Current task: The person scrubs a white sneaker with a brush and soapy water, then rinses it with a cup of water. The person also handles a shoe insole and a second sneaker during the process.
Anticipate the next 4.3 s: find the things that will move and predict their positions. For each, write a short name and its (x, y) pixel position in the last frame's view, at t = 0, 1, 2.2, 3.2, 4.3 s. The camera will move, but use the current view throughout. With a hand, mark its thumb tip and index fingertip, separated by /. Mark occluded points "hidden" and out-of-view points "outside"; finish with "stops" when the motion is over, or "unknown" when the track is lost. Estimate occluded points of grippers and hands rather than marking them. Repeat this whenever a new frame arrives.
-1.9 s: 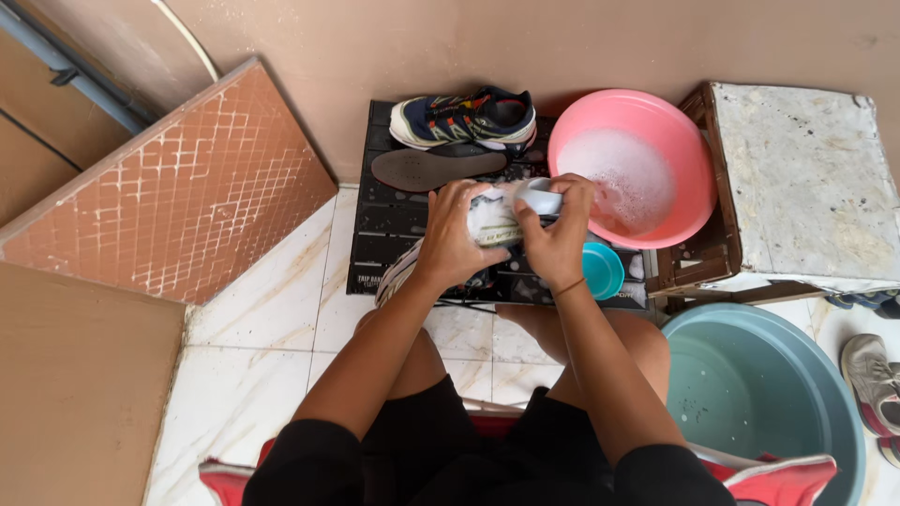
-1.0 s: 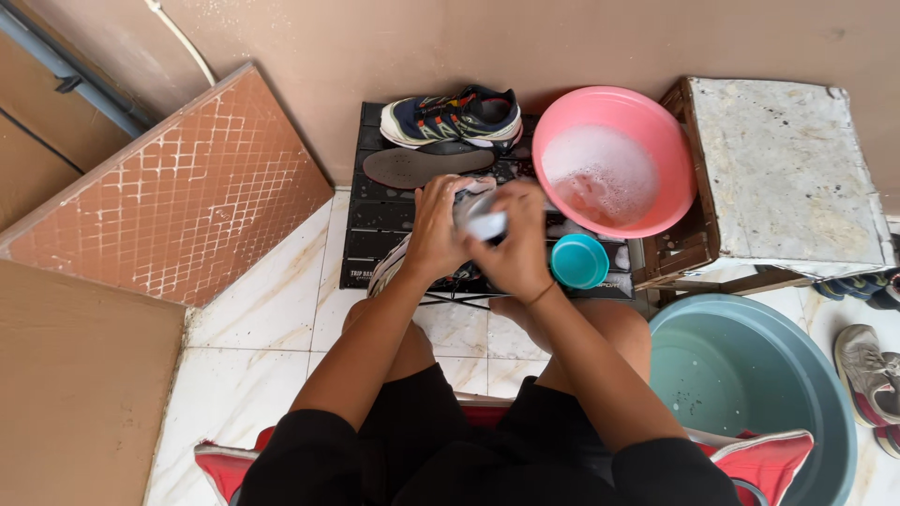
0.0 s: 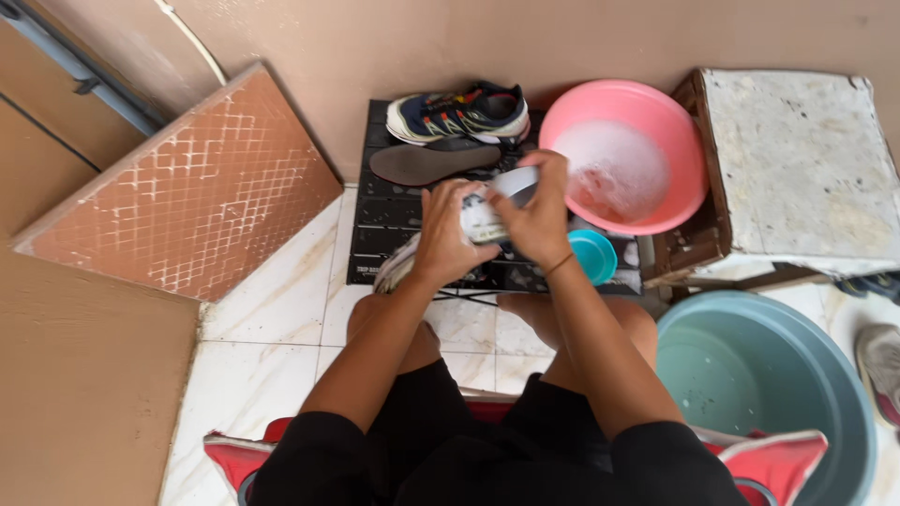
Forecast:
soapy white and navy sneaker: (447, 239) (449, 242) (459, 228) (472, 259) (462, 233)
white scrub brush: (513, 183) (516, 201) (582, 196) (549, 234) (535, 249)
left hand: (498, 248)/(481, 186) (492, 255)/(486, 195) (484, 255)/(472, 185) (440, 262)/(455, 229) (420, 208)/(387, 192)
right hand: (493, 195)/(525, 166) (498, 206)/(525, 180) (570, 189)/(596, 188) (533, 247)/(560, 226) (522, 262)/(534, 221)

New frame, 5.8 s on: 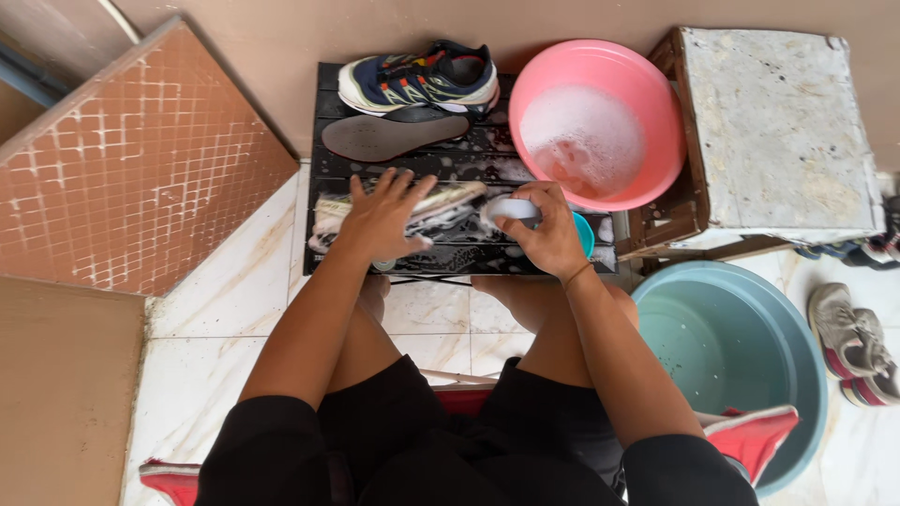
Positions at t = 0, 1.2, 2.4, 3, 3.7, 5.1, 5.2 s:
soapy white and navy sneaker: (401, 218) (395, 212) (393, 217) (390, 214) (395, 213) (399, 199) (400, 202)
white scrub brush: (510, 211) (465, 179) (438, 223) (420, 217) (463, 166) (422, 210) (443, 184)
left hand: (422, 245)/(433, 179) (404, 240)/(415, 190) (411, 238)/(428, 204) (407, 242)/(415, 204) (392, 248)/(411, 192) (411, 239)/(417, 186) (408, 237)/(420, 185)
right hand: (499, 220)/(512, 201) (453, 188)/(462, 161) (425, 241)/(434, 203) (410, 244)/(405, 212) (444, 174)/(466, 146) (410, 234)/(404, 209) (427, 205)/(426, 182)

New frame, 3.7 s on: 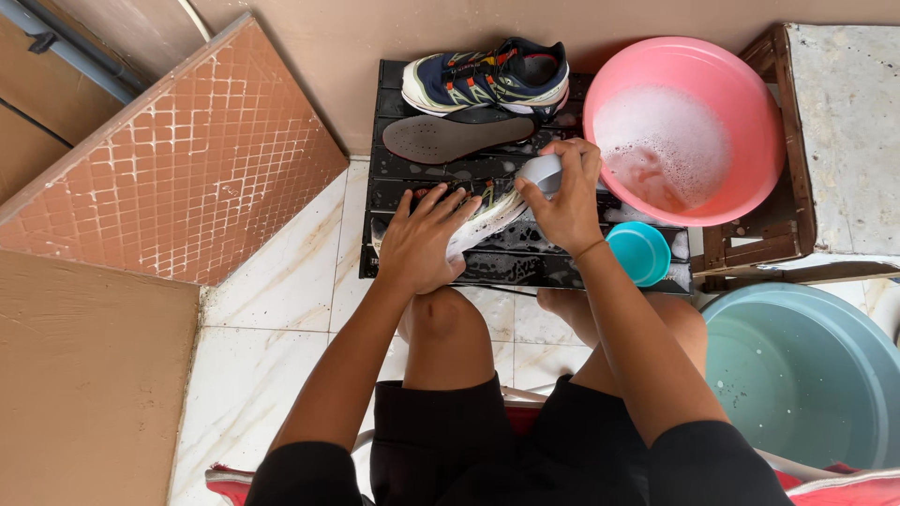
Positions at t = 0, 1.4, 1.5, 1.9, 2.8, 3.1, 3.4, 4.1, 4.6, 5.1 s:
soapy white and navy sneaker: (461, 221) (466, 206) (467, 210) (465, 215) (472, 210) (476, 210) (475, 214) (471, 211) stops
white scrub brush: (539, 174) (493, 220) (517, 193) (540, 179) (519, 204) (533, 189) (524, 200) (526, 210) (550, 171) (504, 205)
left hand: (456, 257)/(480, 199) (475, 248)/(486, 193) (473, 246)/(490, 192) (467, 260)/(497, 211) (469, 262)/(489, 196) (471, 260)/(488, 192) (470, 261)/(488, 193) stops
right hand: (518, 182)/(544, 153) (478, 244)/(474, 218) (497, 215)/(499, 191) (517, 194)/(533, 166) (506, 228)/(512, 199) (513, 208)/(529, 177) (507, 221)/(514, 195) (508, 222)/(519, 205) (533, 179)/(558, 155) (483, 223)/(488, 204)

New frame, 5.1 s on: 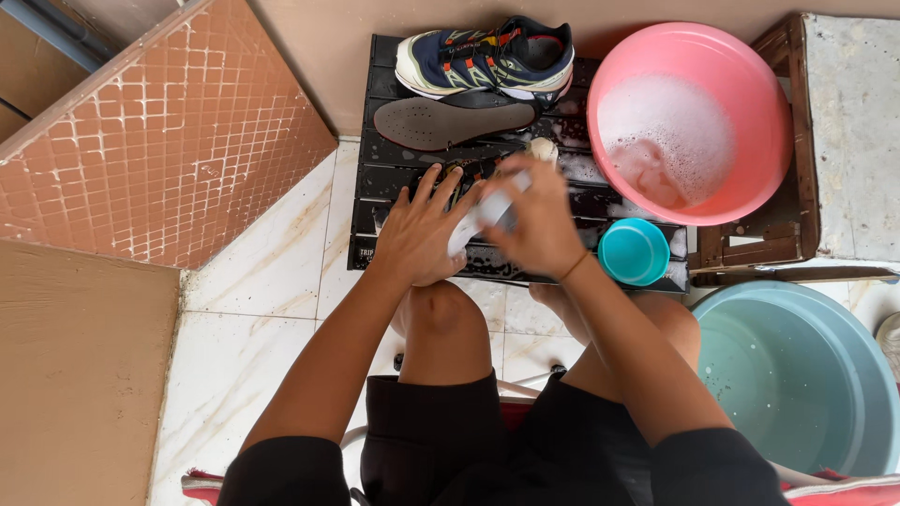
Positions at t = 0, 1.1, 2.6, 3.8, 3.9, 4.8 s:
white scrub brush: (502, 200) (533, 192) (535, 188) (531, 191) (511, 220) (545, 180)
right hand: (479, 218)/(485, 198) (513, 209)/(531, 181) (520, 211)/(527, 185) (513, 210)/(527, 176) (497, 244)/(494, 215) (522, 201)/(531, 177)

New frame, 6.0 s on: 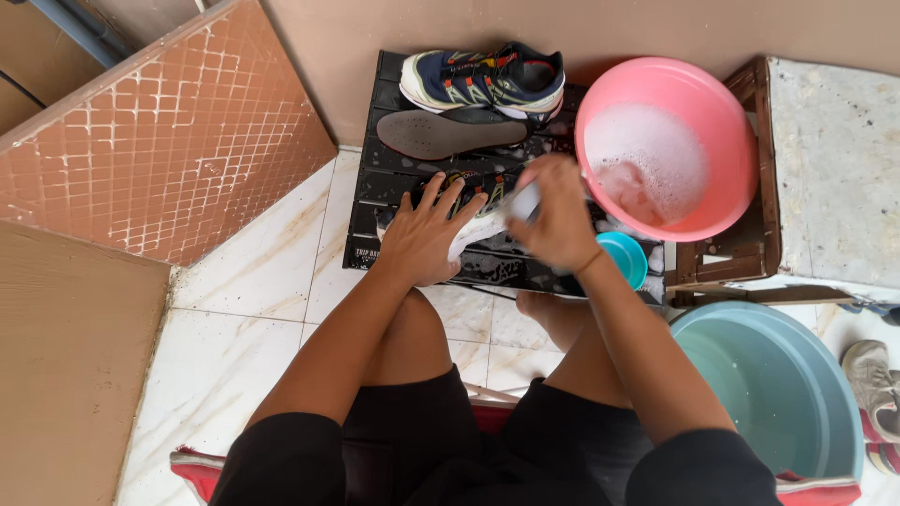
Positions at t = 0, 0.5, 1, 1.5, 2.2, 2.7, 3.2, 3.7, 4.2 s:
white scrub brush: (523, 201) (546, 178) (516, 214) (537, 188) (524, 199) (499, 221) (545, 181) (543, 188) (545, 193)
right hand: (510, 220)/(520, 189) (529, 192)/(550, 160) (500, 240)/(503, 206) (519, 202)/(535, 172) (500, 220)/(512, 186) (479, 240)/(485, 216) (527, 193)/(550, 168) (529, 200)/(547, 172) (521, 206)/(536, 174)

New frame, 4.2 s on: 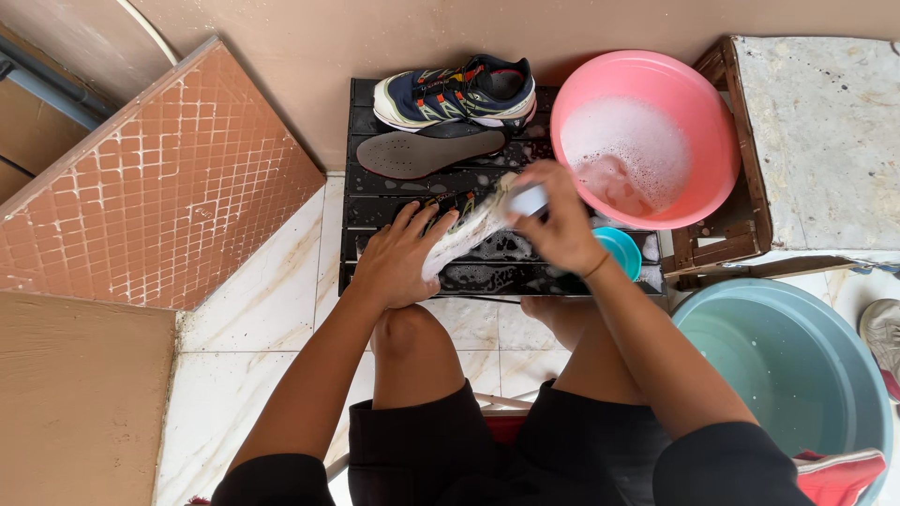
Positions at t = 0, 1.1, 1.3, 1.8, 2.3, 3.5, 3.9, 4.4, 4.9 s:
soapy white and navy sneaker: (450, 228) (447, 235) (435, 241) (437, 253) stops
white scrub brush: (527, 200) (530, 184) (519, 207) (534, 205) (520, 223) (533, 209) (530, 208) (504, 224) (518, 229)
left hand: (432, 283)/(455, 214) (432, 287)/(457, 220) (417, 297)/(445, 228) (454, 286)/(479, 226) (467, 267)/(488, 216) (468, 273)/(494, 225) (468, 266)/(491, 219) stops
right hand: (506, 215)/(516, 182) (509, 197)/(537, 168) (495, 224)/(522, 189) (510, 207)/(544, 185) (490, 236)/(517, 197) (508, 221)/(542, 193) (504, 220)/(539, 193) (481, 243)/(507, 208) (495, 244)/(522, 213)

